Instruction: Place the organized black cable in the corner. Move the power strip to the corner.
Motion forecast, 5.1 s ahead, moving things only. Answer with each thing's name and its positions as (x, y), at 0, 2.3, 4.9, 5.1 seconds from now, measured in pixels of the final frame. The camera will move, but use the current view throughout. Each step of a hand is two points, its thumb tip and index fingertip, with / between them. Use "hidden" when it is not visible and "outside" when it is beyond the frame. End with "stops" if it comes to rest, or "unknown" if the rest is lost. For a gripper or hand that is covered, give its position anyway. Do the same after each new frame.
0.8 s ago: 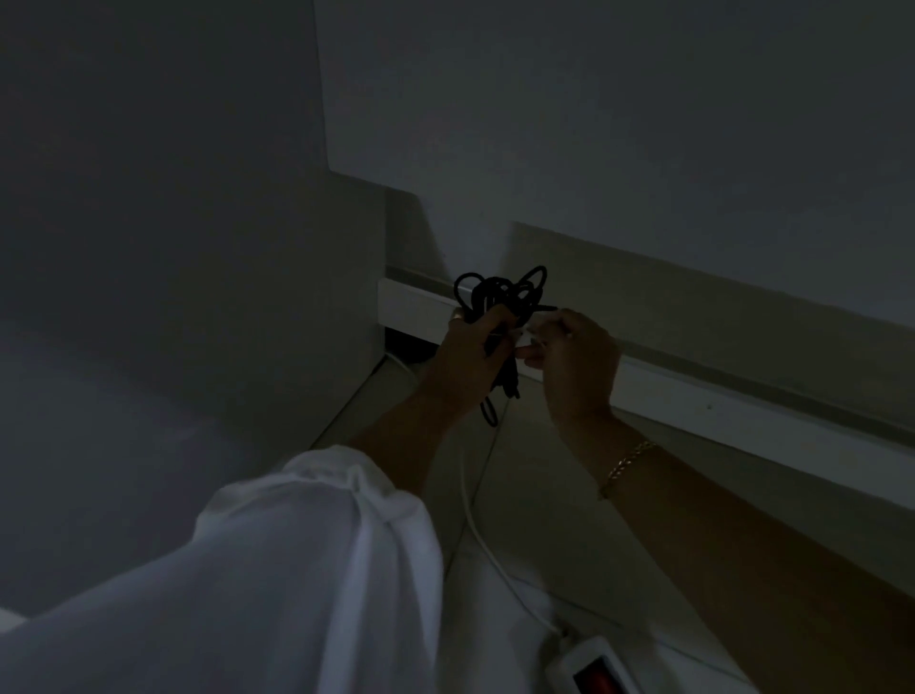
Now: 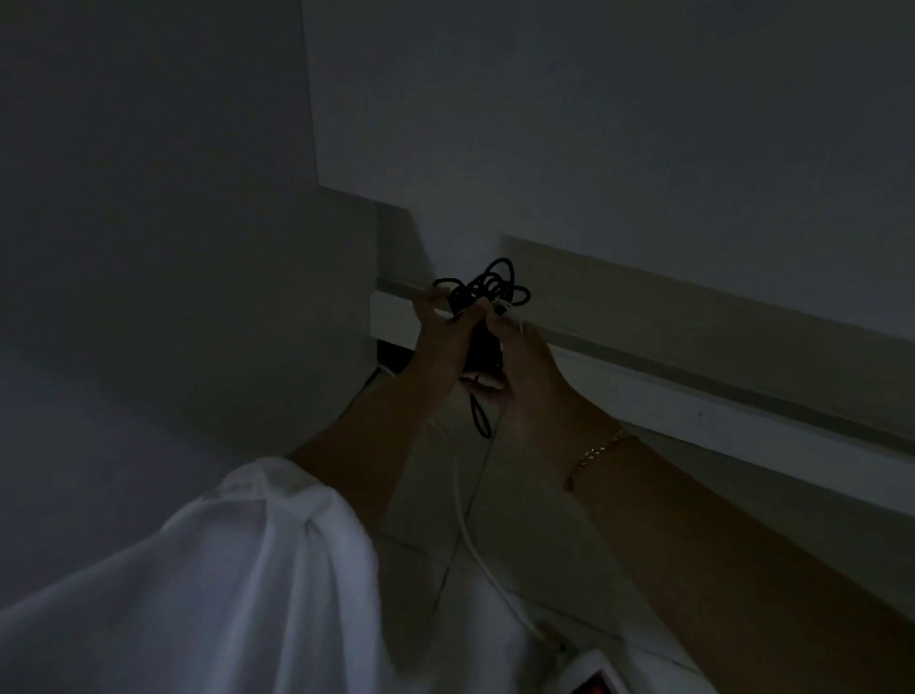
bundled black cable: (483, 322) (432, 374) stops
white power strip with red switch: (593, 680) outside hidden (236, 565)
left hand: (483, 305)/(458, 290) outside unknown
right hand: (481, 316)/(482, 324) outside unknown

